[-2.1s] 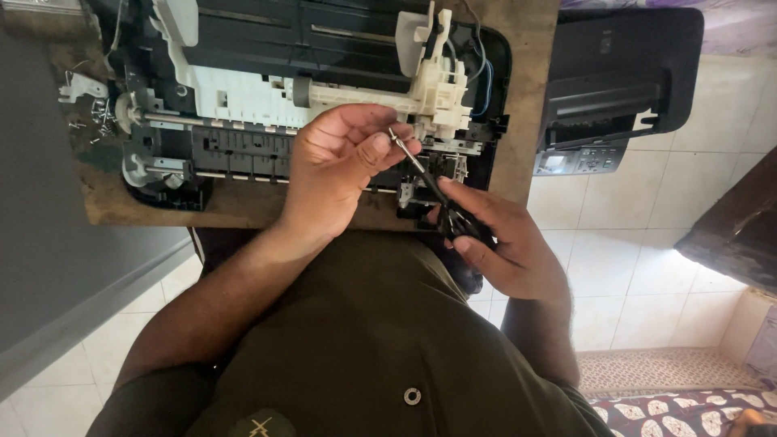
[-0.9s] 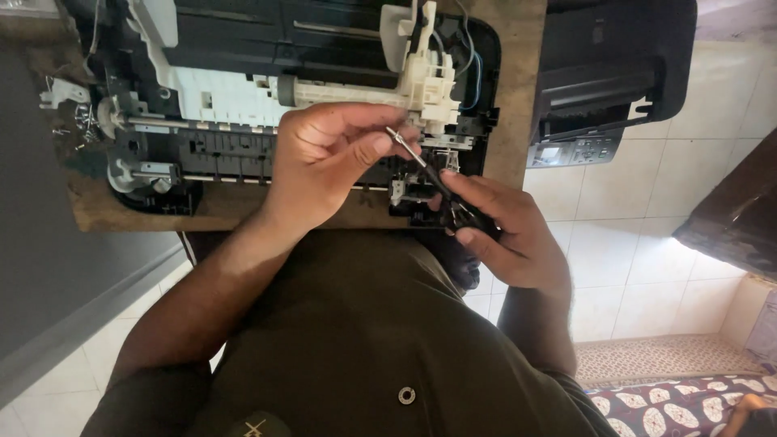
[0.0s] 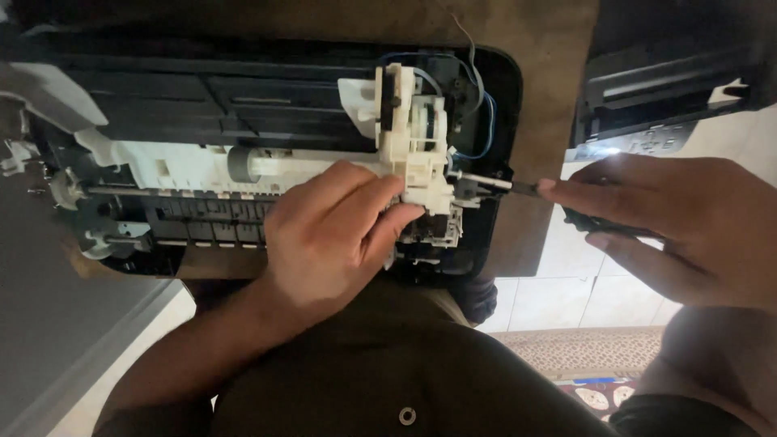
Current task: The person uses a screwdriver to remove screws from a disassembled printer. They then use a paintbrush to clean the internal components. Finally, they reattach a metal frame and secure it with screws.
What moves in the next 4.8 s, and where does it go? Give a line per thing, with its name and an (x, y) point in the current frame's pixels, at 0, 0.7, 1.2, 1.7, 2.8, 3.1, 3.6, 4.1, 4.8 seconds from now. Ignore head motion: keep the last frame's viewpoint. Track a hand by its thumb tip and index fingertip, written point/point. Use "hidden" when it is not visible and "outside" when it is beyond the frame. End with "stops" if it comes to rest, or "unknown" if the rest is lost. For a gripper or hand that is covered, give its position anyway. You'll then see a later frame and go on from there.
black and red screwdriver: (559, 198) (541, 196) (541, 199) (565, 200) (573, 197) (568, 194) (570, 199) (568, 202) (565, 205)
left hand: (423, 204)/(399, 193) (424, 201)/(398, 183) (427, 205)/(393, 187) (422, 195)/(389, 192) (425, 196)/(382, 199) (426, 197)/(381, 197) (427, 200)/(383, 196) (421, 199)/(380, 201) (424, 202)/(384, 195)
right hand: (602, 237)/(551, 187) (589, 226)/(529, 183) (594, 233)/(530, 188) (589, 252)/(586, 145) (585, 246)/(590, 159) (591, 239)/(594, 168) (585, 249)/(599, 174) (580, 263)/(595, 169) (581, 254)/(595, 180)

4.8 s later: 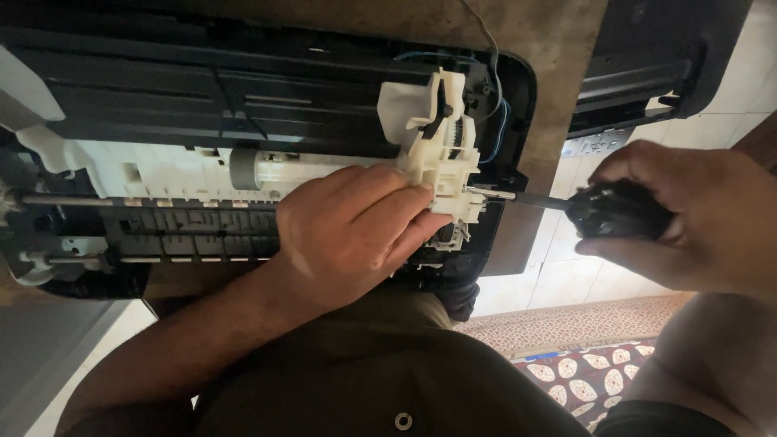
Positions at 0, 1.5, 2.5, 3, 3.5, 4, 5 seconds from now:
right hand: (587, 252)/(599, 181) (592, 266)/(600, 188) (597, 197)/(564, 167) (596, 227)/(567, 179) (588, 246)/(585, 185) (593, 251)/(613, 186) (583, 235)/(600, 166)

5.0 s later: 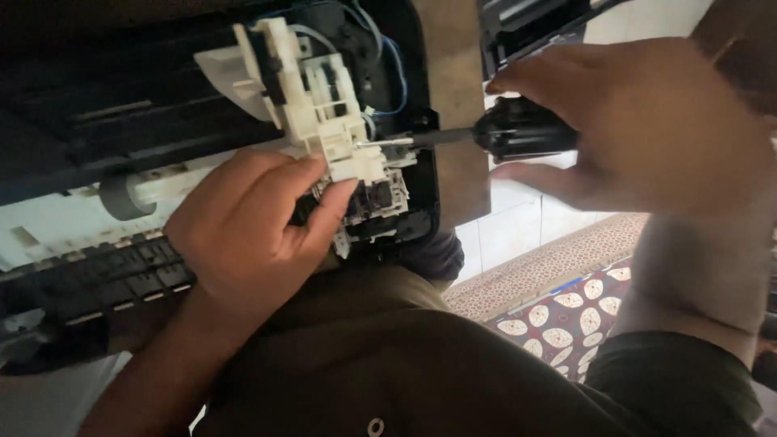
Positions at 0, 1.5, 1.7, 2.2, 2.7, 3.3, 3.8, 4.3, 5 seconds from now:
black and red screwdriver: (481, 134) (476, 124) (477, 124) (477, 114) (478, 125) (480, 124) (484, 130) (521, 131) (270, 317)
left hand: (355, 166)/(320, 171) (355, 179)/(326, 178) (355, 181)/(325, 178) (351, 175)/(322, 180) (348, 173)/(322, 178) (353, 173)/(325, 179) (352, 174)/(322, 182) (329, 194)/(324, 192) outside
right hand: (507, 160)/(506, 82) (502, 181)/(517, 105) (516, 179)/(502, 92) (509, 165)/(510, 93) (503, 191)/(513, 92) (520, 151)/(476, 105) (522, 169)/(457, 122) (558, 189)/(502, 124) (279, 364)/(246, 328)

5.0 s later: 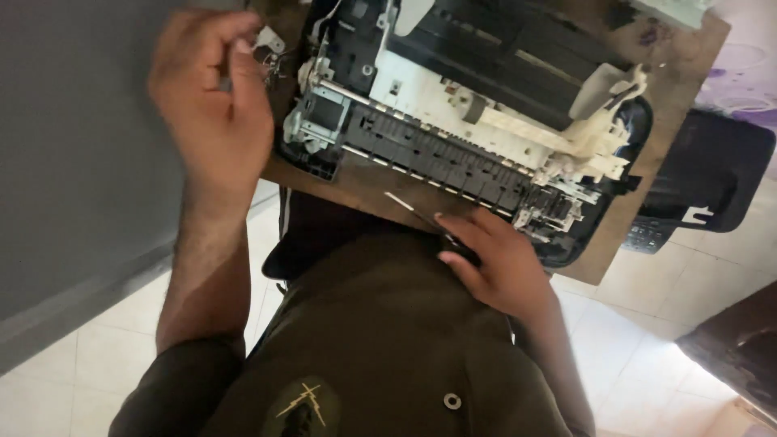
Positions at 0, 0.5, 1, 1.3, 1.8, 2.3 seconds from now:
black and red screwdriver: (442, 232) (423, 214) (423, 207) (411, 211) stops
left hand: (243, 47)/(263, 29) (340, 125)/(293, 66) (331, 152)/(273, 95) (316, 142)/(258, 84) (271, 58)/(253, 24) (270, 45)/(254, 28)
right hand: (448, 257)/(442, 220) (422, 239)/(426, 206) (424, 226)/(441, 196) (423, 225)/(427, 198) stops

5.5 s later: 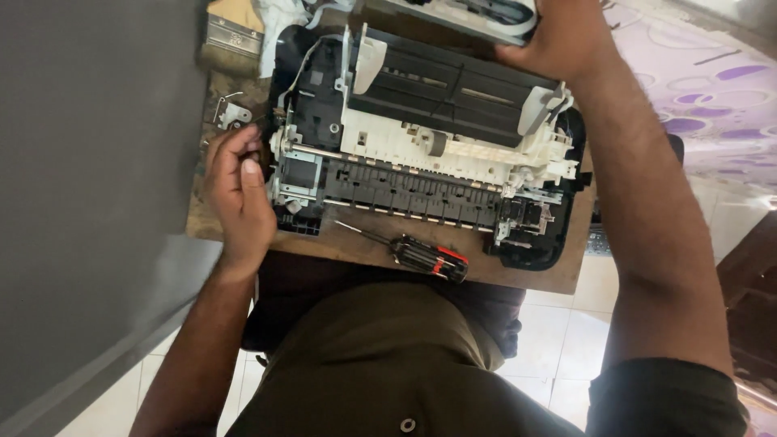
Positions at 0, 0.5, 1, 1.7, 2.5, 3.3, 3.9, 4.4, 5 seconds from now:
metal carriage frame with ribbon cable: hidden hidden outside (509, 120) (408, 144) (375, 132) (350, 133) (400, 135) (420, 135)
left hand: (247, 159)/(256, 130) (247, 160)/(257, 131) (245, 159)/(262, 134) (254, 155)/(267, 138) (452, 249)/(452, 225) (469, 313)/(460, 228) (473, 307)/(466, 280) (456, 279)/(446, 285) (455, 276)/(410, 277)

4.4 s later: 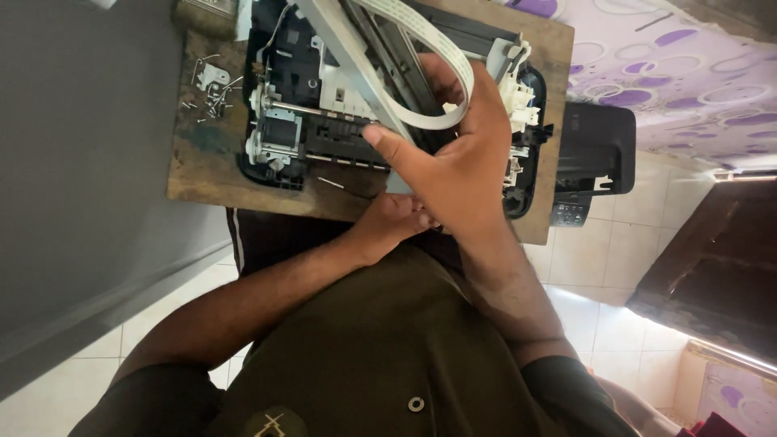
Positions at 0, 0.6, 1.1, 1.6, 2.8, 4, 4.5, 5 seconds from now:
metal carriage frame with ribbon cable: (376, 61) (395, 59) (425, 74) (542, 104) (579, 132) (538, 115) (519, 121) (490, 123)
left hand: (436, 215)/(427, 226) (435, 214)/(393, 219) (434, 239)/(423, 192) (497, 245)/(496, 207) (464, 206)/(437, 206) (431, 243)/(419, 189) (412, 246)/(406, 199) (376, 241)/(373, 210)
right hand: (374, 126)/(426, 63) (374, 117)/(421, 64) (394, 136)/(433, 85) (513, 114)/(560, 77) (589, 108)/(619, 84) (537, 123)/(583, 88) (501, 145)/(537, 110) (466, 159)/(502, 114)

